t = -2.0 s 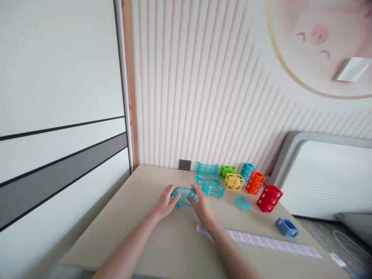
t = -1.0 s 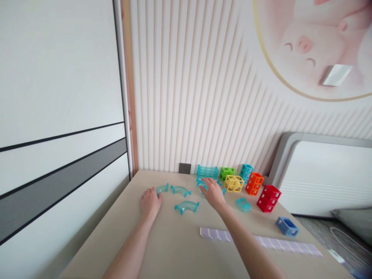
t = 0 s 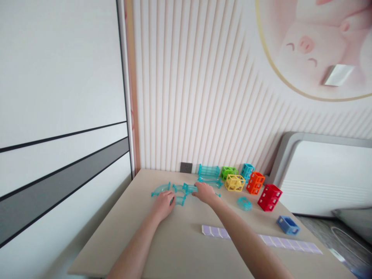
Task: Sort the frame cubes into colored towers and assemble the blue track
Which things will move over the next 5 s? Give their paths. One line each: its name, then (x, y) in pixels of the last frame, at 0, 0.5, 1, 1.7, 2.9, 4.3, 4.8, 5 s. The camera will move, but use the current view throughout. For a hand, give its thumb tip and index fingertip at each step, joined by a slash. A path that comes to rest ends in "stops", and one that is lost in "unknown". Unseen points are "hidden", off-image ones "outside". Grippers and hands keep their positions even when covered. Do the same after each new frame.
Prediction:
curved teal track piece: (192, 188) (179, 179) (183, 178) (183, 178) (183, 178) (183, 178) (183, 178) hidden
long wavy teal track piece: (210, 181) (210, 181) (209, 180) (180, 186) (151, 189) stops
long wavy teal track piece: (211, 184) (211, 184) (209, 183) (182, 190) (188, 186) stops
stack of straight teal track pieces: (209, 171) (209, 171) (209, 171) (209, 171) (209, 171) hidden hidden (191, 175)
left hand: (174, 198)/(176, 202) (174, 197)/(177, 200) (175, 197)/(177, 200) (179, 196)/(177, 187) (152, 186)/(149, 184) (157, 186)/(157, 185) stops
right hand: (194, 194)/(194, 188) (180, 182)/(182, 180) (205, 179)/(201, 173) (185, 194)/(184, 182) (206, 173)/(203, 166) unknown

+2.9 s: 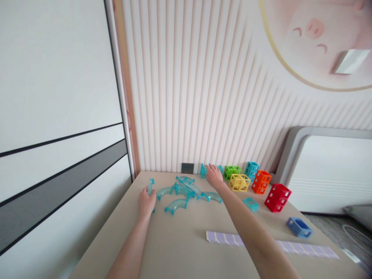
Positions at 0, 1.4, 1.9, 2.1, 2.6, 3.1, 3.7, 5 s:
stack of straight teal track pieces: (211, 171) hidden hidden (193, 176) (176, 179) stops
left hand: (152, 189)/(150, 187) (157, 189)/(157, 188) (159, 190)/(159, 190) (159, 190)/(159, 190) (160, 190)/(160, 190) (159, 192)/(160, 189) (159, 193)/(165, 187) (169, 207)/(184, 201)

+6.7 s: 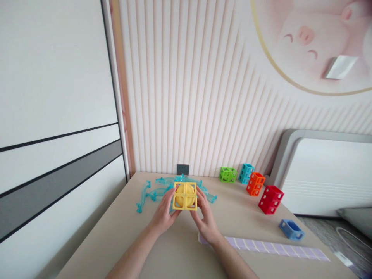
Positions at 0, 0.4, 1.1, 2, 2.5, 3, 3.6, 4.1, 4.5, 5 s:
yellow frame cube: (180, 189) (180, 190) (181, 194) (164, 194) (162, 196) (166, 200) (165, 201) (154, 194) stops
yellow frame cube: (191, 189) (192, 191) (192, 193) (175, 190) (174, 193) (178, 199) (177, 200) (166, 190) stops
yellow frame cube: (179, 203) (180, 204) (183, 209) (191, 194) (192, 194) (191, 196) (194, 199) (194, 196) (197, 189) (199, 182)
yellow frame cube: (191, 203) (191, 205) (193, 207) (195, 207) (195, 207) (195, 209) (194, 214) (200, 210) (193, 210) (189, 208)
left hand: (178, 207)/(175, 190) (177, 209)/(180, 194) (180, 212)/(185, 199) (161, 191)/(166, 182) (160, 192)/(169, 184) (163, 194)/(173, 187) (162, 194)/(172, 189) (152, 190)/(158, 186) (152, 190)/(159, 183) (154, 190)/(162, 184)
right hand: (192, 208)/(194, 191) (194, 207)/(194, 192) (197, 201)/(192, 196) (200, 198)/(194, 194) (200, 198)/(195, 194) (197, 200)/(192, 195) (199, 199)/(193, 195) (198, 200)/(194, 194) (193, 214)/(192, 206) (195, 179)/(195, 176)

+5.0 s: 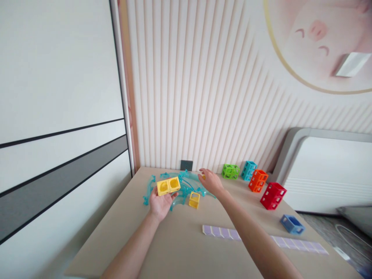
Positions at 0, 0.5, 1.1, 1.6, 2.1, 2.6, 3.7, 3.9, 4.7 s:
yellow frame cube: (163, 188) (168, 188) (168, 193) (134, 189) (140, 191) stops
yellow frame cube: (174, 184) (179, 186) (180, 190) (173, 182) (166, 179) (164, 183) stops
red frame cube: (269, 203) (269, 203) (269, 203) (269, 203) (269, 203) (269, 203) (192, 190) (186, 206) (181, 208)
red frame cube: (273, 196) (273, 196) (273, 196) (273, 196) (273, 196) (273, 196) (200, 186) (193, 201) (196, 200)
red frame cube: (277, 189) (277, 189) (277, 189) (277, 189) (277, 189) (277, 189) (208, 182) (200, 195) (205, 194)
left hand: (160, 184)/(167, 179) (167, 185)/(173, 178) (166, 185)/(171, 182) (133, 186)/(135, 184) (142, 193)/(141, 187) (144, 191)/(141, 186) (183, 197)/(184, 184) (188, 207)/(188, 191) (183, 209)/(188, 196)
right hand: (199, 175)/(199, 172) (190, 172)/(190, 166) (181, 190)/(177, 186) (172, 184)/(172, 179) (166, 186)/(166, 178) (184, 184)/(181, 180) (201, 188)/(209, 173) (193, 202)/(200, 185) (201, 197)/(204, 183)

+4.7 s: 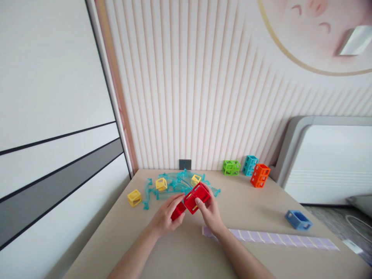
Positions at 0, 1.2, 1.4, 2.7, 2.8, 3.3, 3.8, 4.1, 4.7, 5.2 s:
red frame cube: (178, 210) (172, 211) (169, 209) hidden hidden (175, 213) stops
red frame cube: (192, 201) (189, 206) (189, 206) (181, 212) (182, 211) (158, 167) stops
red frame cube: (202, 194) (197, 198) (197, 198) (192, 210) (193, 211) (216, 195) (210, 201) stops
left hand: (180, 211)/(184, 197) (173, 215)/(177, 203) (171, 211)/(173, 198) (177, 216)/(182, 199) (176, 215)/(183, 198) (160, 170)/(158, 165) (160, 170)/(158, 167) (161, 173)/(160, 170) (163, 172)/(164, 168) (181, 219)/(192, 206)
right hand: (198, 197)/(201, 182) (192, 206)/(196, 187) (192, 206)/(196, 187) (187, 223)/(188, 199) (188, 223)/(186, 202) (215, 201)/(213, 188) (211, 210)/(205, 195) (210, 210)/(203, 192) (213, 202)/(211, 185) (283, 209)/(288, 200)

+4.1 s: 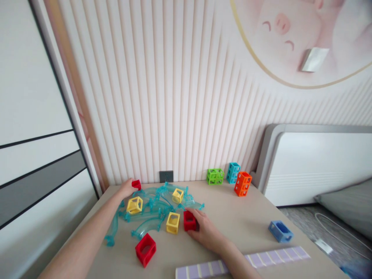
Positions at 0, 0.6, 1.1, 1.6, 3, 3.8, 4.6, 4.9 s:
red frame cube: (146, 250) (146, 250) (146, 250) (148, 258) hidden (146, 249) hidden hidden
blue frame cube: (281, 231) (281, 231) (281, 231) (200, 191) (160, 181) stops
orange frame cube tower: (243, 184) (243, 184) (243, 184) (243, 184) (243, 184) (216, 178) (165, 228) (167, 227)
left hand: (137, 189)/(136, 185) (136, 191)/(138, 185) (156, 254)/(169, 234) (156, 255)/(166, 247) (154, 244)/(162, 244) (155, 242)/(163, 226) (152, 238)/(155, 222) (152, 242)/(155, 223)
right hand: (192, 233)/(185, 211) (195, 224)/(193, 202) (266, 220)/(269, 209) (201, 192)/(199, 184) (220, 169)/(219, 162) (214, 182)/(214, 181) (168, 234)/(168, 222) (178, 225)/(173, 221)

